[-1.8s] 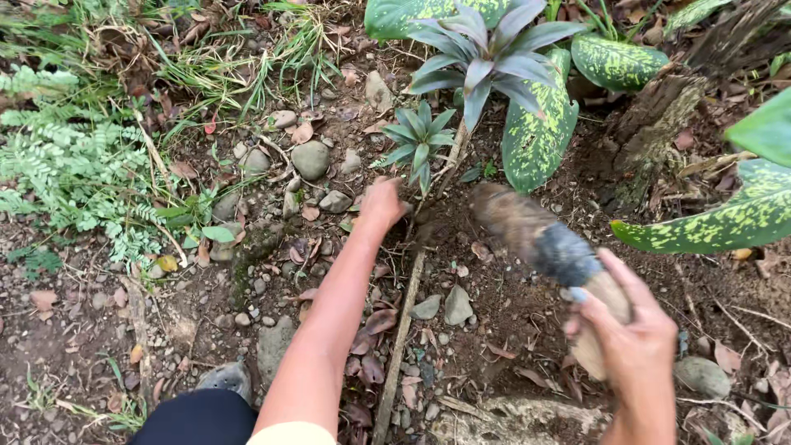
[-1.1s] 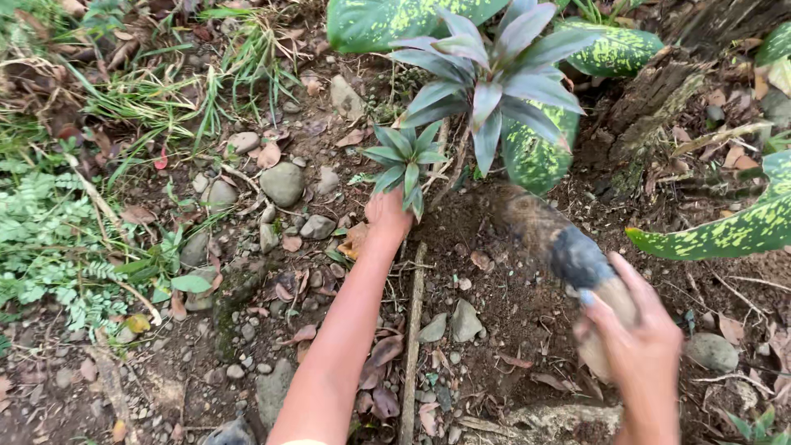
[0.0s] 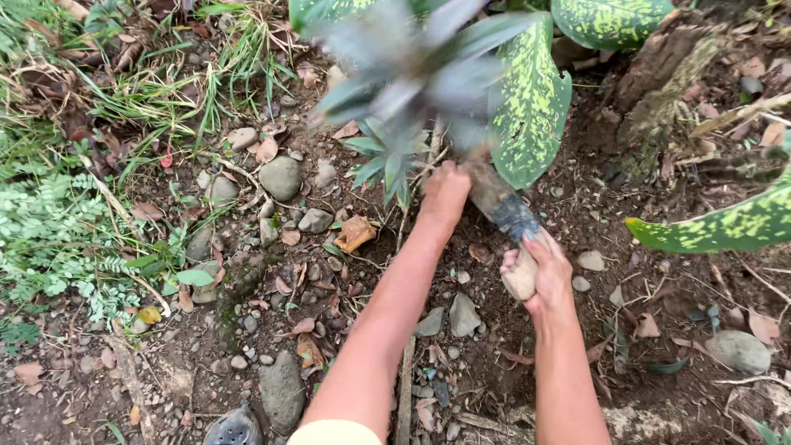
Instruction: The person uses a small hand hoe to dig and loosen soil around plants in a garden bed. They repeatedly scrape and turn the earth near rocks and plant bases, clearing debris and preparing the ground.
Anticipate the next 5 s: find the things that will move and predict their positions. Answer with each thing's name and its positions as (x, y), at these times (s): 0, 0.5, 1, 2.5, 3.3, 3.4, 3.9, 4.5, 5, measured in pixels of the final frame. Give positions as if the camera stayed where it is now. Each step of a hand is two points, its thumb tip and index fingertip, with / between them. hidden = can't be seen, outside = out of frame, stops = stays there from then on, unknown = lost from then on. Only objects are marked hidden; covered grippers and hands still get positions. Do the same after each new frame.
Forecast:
wooden-handled digging blade with black wrap: (512, 218) (554, 275) (579, 306) (540, 332) (560, 306) (549, 295) (563, 274) (517, 251) (474, 242)
orange dried leaf: (355, 234) (355, 234) (355, 234) (355, 234) (355, 234) (355, 234) (355, 234) (355, 234) (322, 255)
left hand: (454, 187)/(462, 173) (443, 229)/(453, 218) (421, 240)/(429, 234) (406, 267)/(417, 248) (437, 251)/(439, 229) (435, 249)/(436, 223) (407, 236)/(398, 217) (392, 231)/(388, 208) (359, 230)/(365, 216)
right hand: (533, 239)/(534, 224) (569, 309)/(595, 273) (590, 349)/(613, 300) (566, 368)/(585, 320) (571, 330)/(589, 293) (566, 324)/(576, 295) (565, 315)/(598, 268) (524, 292)/(552, 241) (485, 268)/(504, 231)

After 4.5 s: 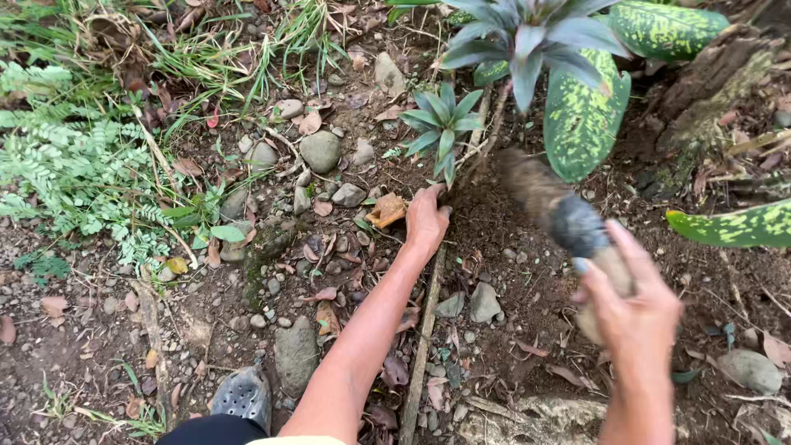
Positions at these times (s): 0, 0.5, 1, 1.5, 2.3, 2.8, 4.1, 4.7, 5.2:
wooden-handled digging blade with black wrap: (580, 229) (530, 221) (577, 280) (580, 288) (474, 258) (462, 275) (456, 270) (415, 232) (460, 214)
orange dried leaf: (387, 210) (372, 221) hidden hidden hidden hidden hidden hidden (363, 277)
left hand: (441, 208)/(440, 185) (408, 204)/(415, 192) (414, 243)/(420, 227) (416, 246)/(427, 228) (413, 246)/(415, 240) (413, 248)/(416, 247) (372, 215)/(381, 204) (394, 212)/(400, 177) (372, 180)/(380, 178)
right hand: (582, 267)/(616, 223) (540, 246)/(561, 215) (593, 302)/(596, 276) (604, 326)/(616, 285) (480, 286)/(492, 246) (463, 296)/(475, 257) (473, 286)/(479, 264) (420, 254)/(434, 220) (474, 250)/(490, 208)

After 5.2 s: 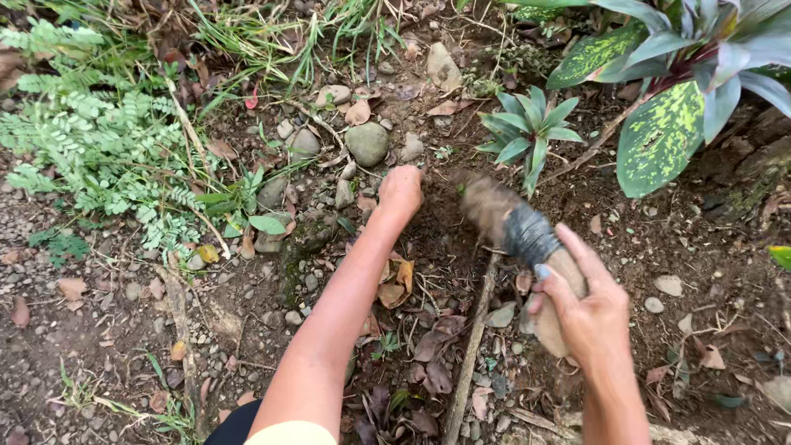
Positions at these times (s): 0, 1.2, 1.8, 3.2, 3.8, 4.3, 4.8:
wooden-handled digging blade with black wrap: (529, 237) (508, 254) (631, 314) (614, 358) (704, 368) (619, 361) (629, 323)
left hand: (408, 186)/(415, 184) (442, 211)/(453, 191) (505, 271)/(508, 228) (513, 306)/(526, 271) (498, 253)/(499, 246) (505, 274)/(505, 266) (504, 266)/(503, 246)
right hand: (546, 277)/(561, 232) (526, 273)/(534, 243) (639, 343)/(656, 318) (631, 379)/(630, 344) (707, 408)/(734, 361) (651, 403)/(654, 367) (637, 347)/(654, 319)

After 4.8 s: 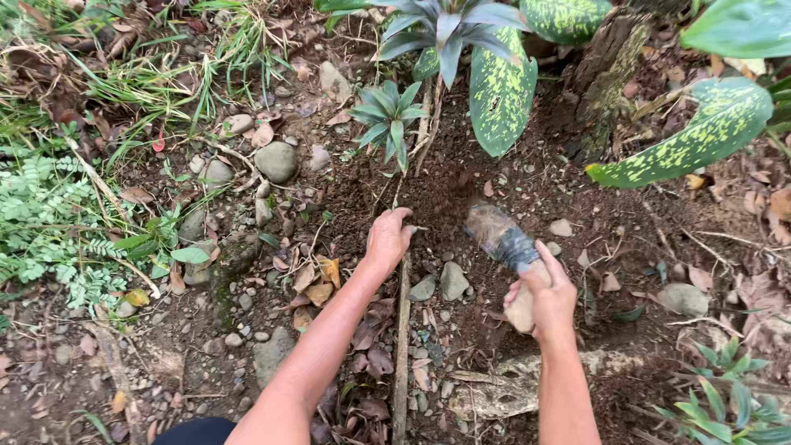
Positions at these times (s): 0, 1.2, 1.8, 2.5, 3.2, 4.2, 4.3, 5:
wooden-handled digging blade with black wrap: (515, 251) (580, 187) (514, 195) (488, 166) (506, 211) (518, 266) (521, 272) (405, 251)
left hand: (412, 230)/(409, 213) (406, 192)/(378, 170) (414, 184)/(394, 147) (411, 183)/(397, 157) (401, 201)/(386, 172) (408, 255)/(410, 217) (408, 253)/(413, 215) (331, 246)/(334, 220)
right hand: (522, 268)/(536, 243) (581, 223)/(612, 174) (518, 223)/(535, 193) (491, 191)/(508, 161) (519, 243)/(533, 212) (538, 293)/(538, 251) (533, 290)/(536, 263) (414, 263)/(414, 229)

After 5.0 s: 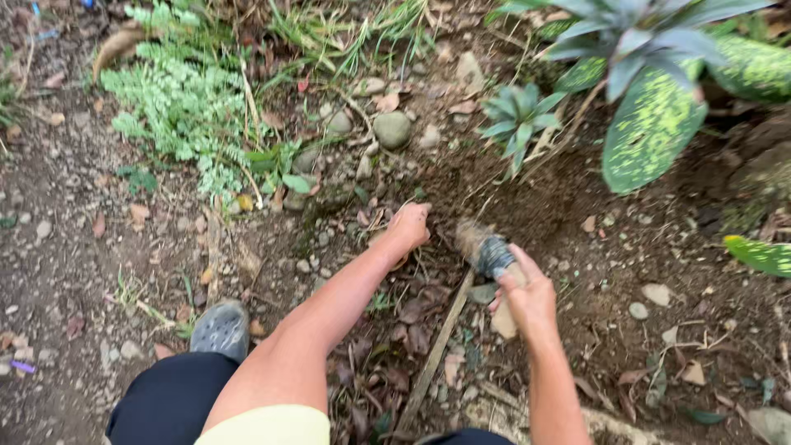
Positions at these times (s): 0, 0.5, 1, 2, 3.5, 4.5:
wooden-handled digging blade with black wrap: (493, 257) (469, 213) (474, 156) (453, 142) (405, 169) (462, 162)
round gray-green stone: (392, 130) (392, 130) (392, 130) (410, 123) (397, 132) (463, 86)
left hand: (418, 226)/(430, 203) (426, 201)/(441, 183) (441, 182)/(452, 168) (410, 153)/(422, 136) (388, 149)/(420, 130) (468, 97)/(477, 80)
right hand: (498, 272)/(509, 241) (471, 229)/(490, 205) (470, 167)/(491, 154) (447, 150)/(478, 136) (408, 177)/(429, 172) (450, 170)/(481, 157)

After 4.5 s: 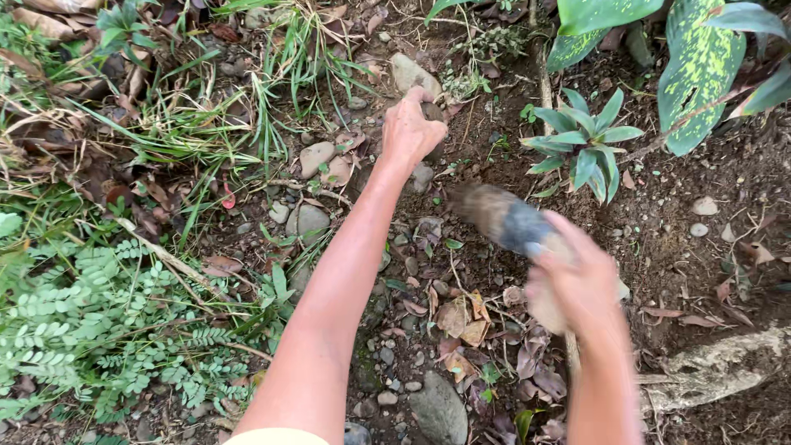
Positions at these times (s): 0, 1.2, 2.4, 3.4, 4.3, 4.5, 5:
wooden-handled digging blade with black wrap: (524, 230) (476, 242) (517, 216) (506, 225) (487, 203) (478, 217) (509, 243)
round gray-green stone: (426, 117) (416, 129) (421, 144) stops
left hand: (435, 125)/(427, 96) (426, 160)/(407, 107) (409, 168)/(409, 162) (402, 178)/(410, 170) (392, 192)/(396, 190) (393, 189)/(399, 183) (386, 192)/(399, 176)
right hand: (524, 252)/(537, 208) (483, 268)/(497, 233) (536, 233)/(531, 199) (524, 246)/(522, 212) (497, 220)/(495, 173) (488, 235)/(487, 200) (530, 254)/(526, 226)

